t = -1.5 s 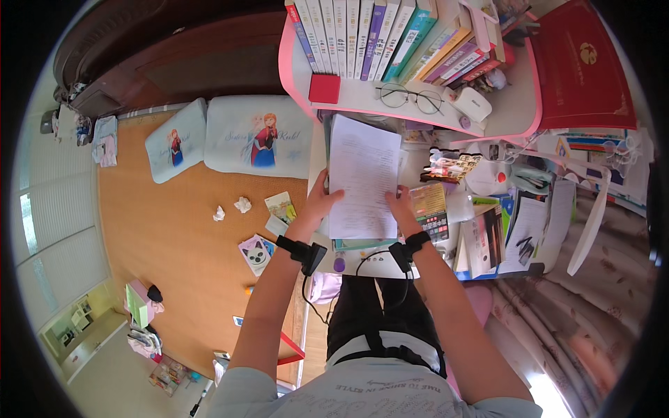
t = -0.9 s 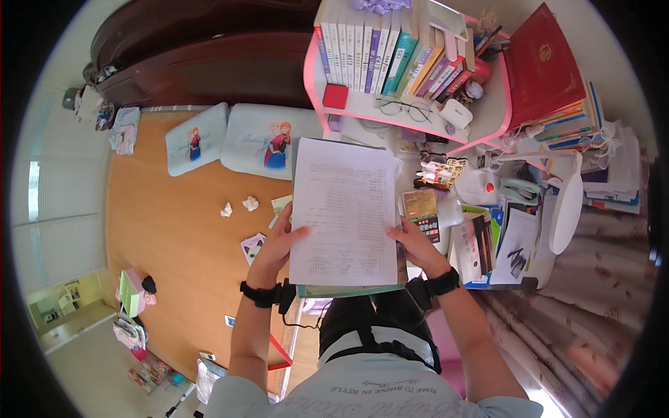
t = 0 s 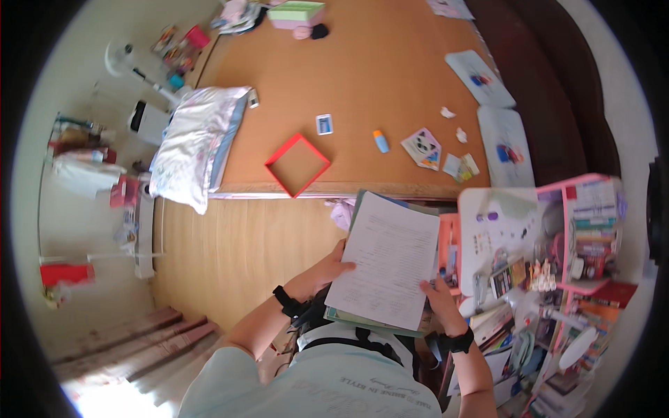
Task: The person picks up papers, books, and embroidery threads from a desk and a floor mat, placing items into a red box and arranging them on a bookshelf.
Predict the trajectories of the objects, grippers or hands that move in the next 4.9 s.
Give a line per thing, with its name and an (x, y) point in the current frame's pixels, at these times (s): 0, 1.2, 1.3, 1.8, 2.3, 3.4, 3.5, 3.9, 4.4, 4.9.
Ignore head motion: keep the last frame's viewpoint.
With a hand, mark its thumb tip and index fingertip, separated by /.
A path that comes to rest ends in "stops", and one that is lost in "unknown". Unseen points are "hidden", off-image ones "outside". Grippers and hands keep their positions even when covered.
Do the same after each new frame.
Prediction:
stack of printed papers and folders: (384, 261) (261, 158) (260, 157) (256, 151) (256, 151) (256, 151) (256, 151) (256, 151) (256, 151) hidden
white and green illustrated folder: (512, 214) (512, 214) (512, 214) (512, 214) (512, 214) (527, 205) (539, 204) (508, 150) (263, 165) (264, 149)
left hand: (357, 267)/(359, 241) (251, 173)/(246, 164) (251, 171)/(246, 162) (263, 183)/(267, 178) (395, 181)/(402, 181) (490, 185)/(493, 182) (497, 184)/(500, 181) (432, 161)/(429, 163) (244, 197)/(248, 196) (264, 211)/(267, 213)
right hand: (421, 282)/(422, 271) (283, 173)/(291, 170) (282, 170)/(290, 166) (311, 199)/(317, 190) (479, 264)/(481, 264) (527, 230)/(530, 231) (539, 232)/(542, 233) (529, 193)/(535, 189) (300, 177)/(303, 176) (357, 242)/(359, 240)

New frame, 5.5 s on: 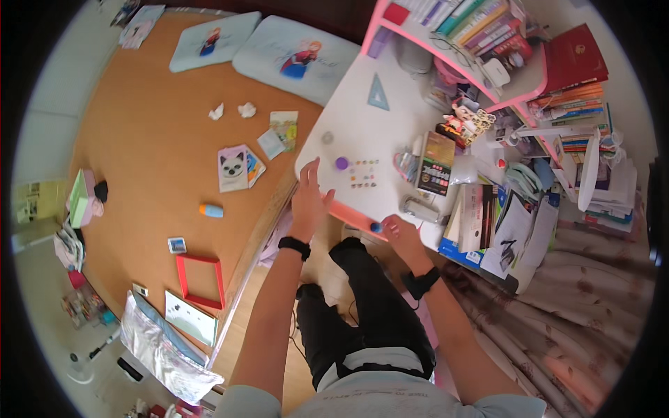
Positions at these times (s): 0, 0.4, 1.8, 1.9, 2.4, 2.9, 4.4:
purple glue stick: (342, 164) (348, 142) (353, 106) stops
cartoon character standee: (466, 123) (466, 123) (447, 108) (442, 104) (436, 98) (446, 113) (531, 390)
left hand: (329, 193)/(320, 173) (352, 147)/(345, 136) (340, 157)/(336, 126) (346, 162)/(342, 131) (351, 177)/(346, 150) (407, 160)/(382, 125) (483, 360)/(493, 344)
right hand: (385, 228)/(385, 224) (412, 201)/(411, 199) (472, 119)/(476, 114) (463, 118)/(466, 115) (444, 115)/(444, 116) (464, 161)/(465, 149) (496, 359)/(499, 352)

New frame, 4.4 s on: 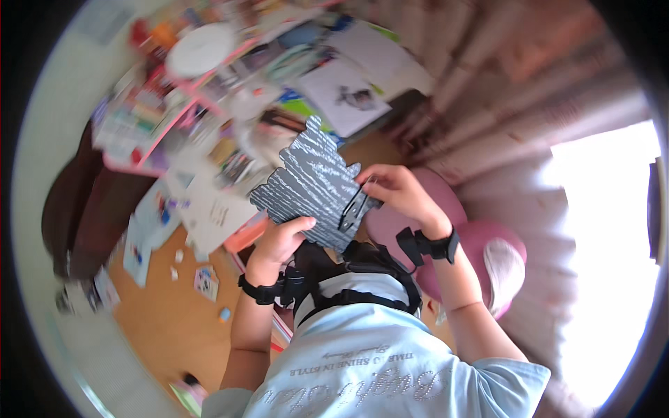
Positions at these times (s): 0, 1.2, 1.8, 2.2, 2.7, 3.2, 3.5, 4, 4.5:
cartoon character standee: (311, 188) (419, 217) (407, 207) stops
stack of books with beige and black cover: (284, 131) (284, 131) (285, 137) (284, 134) (284, 131) (247, 241) (272, 342) (306, 390) (298, 389)
left hand: (310, 219)/(311, 195) (338, 215)/(338, 221) (283, 162)/(279, 163) (290, 154)/(283, 162) (286, 149)/(279, 150) (259, 266)/(252, 257) (291, 348)/(288, 343) (320, 392)/(318, 388) (316, 393)/(313, 398)
right hand: (367, 187)/(359, 180) (403, 229)/(406, 225) (312, 135)/(328, 119) (304, 145)/(324, 137) (307, 130)/(310, 129) (268, 221)/(262, 218) (262, 272)/(261, 271) (299, 330)/(299, 328) (305, 339)/(303, 337)

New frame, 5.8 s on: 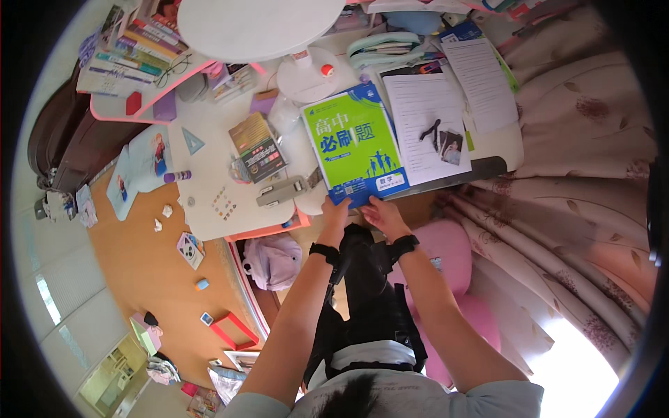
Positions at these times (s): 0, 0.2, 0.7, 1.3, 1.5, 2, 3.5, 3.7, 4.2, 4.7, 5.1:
green and blue workbook: (353, 145) (356, 145) (354, 145) (350, 176) (288, 228) (253, 371) (225, 336) stops
gray stapler: (281, 191) (281, 191) (281, 191) (281, 191) (281, 191) (281, 191) (281, 191) (281, 193) (276, 199) (331, 159) (366, 149)
left hand: (348, 197)/(337, 193) (346, 193)/(340, 191) (350, 185)/(352, 182) (337, 243)/(327, 228) (298, 284)/(286, 271) (287, 371)/(287, 365) (267, 294)/(263, 288) (291, 264)/(289, 256) (267, 247)/(267, 240) (255, 201)/(247, 191) (241, 142)/(230, 135)
right hand: (371, 196)/(370, 200) (369, 198)/(368, 200) (379, 203)/(374, 209) (390, 211)/(380, 198) (347, 229)/(338, 214) (271, 340)/(267, 337) (300, 229)/(298, 217) (302, 194)/(293, 179) (297, 200)/(289, 190) (347, 171)/(350, 156) (375, 163)/(386, 152)

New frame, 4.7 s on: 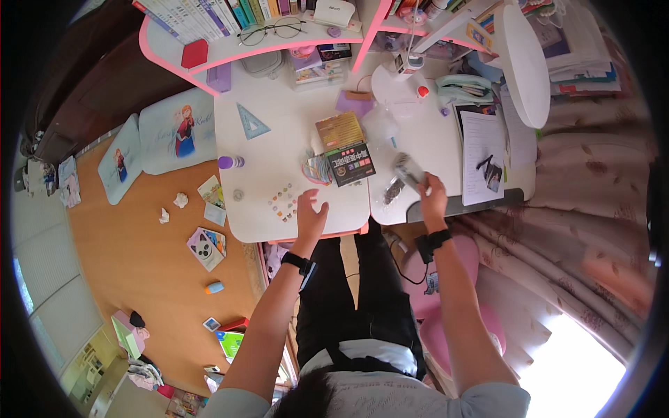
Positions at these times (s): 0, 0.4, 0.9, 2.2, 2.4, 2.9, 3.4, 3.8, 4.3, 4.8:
gray stapler: (411, 173) (432, 169) stops
small black and gold book: (346, 149) (346, 149) (346, 149) (241, 288) (235, 283) stops
card of colorful embroidery threads: (317, 169) (317, 169) (317, 169) (317, 169) (317, 169) (317, 169) (324, 168) (324, 168) (316, 173) (363, 205)
left hand: (323, 203)/(316, 191) (318, 137)/(303, 126) (329, 129)/(322, 118) (256, 302)/(252, 301) (231, 279)/(225, 276) (315, 186)/(304, 177) (316, 178)/(302, 172) (311, 175)/(293, 169) (313, 178)/(298, 170) (294, 218)/(278, 184)
right hand: (421, 187)/(426, 174) (436, 182)/(446, 174) (365, 172)/(368, 167) (314, 221)/(310, 219) (321, 195)/(323, 185) (346, 164)/(353, 152) (345, 171)/(350, 171) (345, 173)/(351, 172) (338, 175)/(340, 175) (409, 189)/(408, 186)

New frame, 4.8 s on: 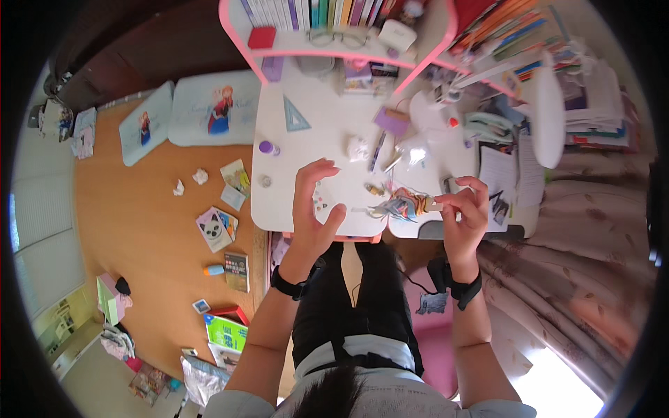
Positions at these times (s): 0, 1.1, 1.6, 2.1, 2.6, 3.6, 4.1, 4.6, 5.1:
card of colorful embroidery threads: (406, 205) (585, 316) (625, 334) hidden hidden hidden hidden hidden hidden
left hand: (341, 207)/(334, 173) (345, 246)/(298, 165) (379, 288)/(322, 133) (470, 364)/(528, 300) (386, 254)/(412, 212) unknown
right hand: (440, 200)/(441, 197) (594, 286)/(606, 298) unknown

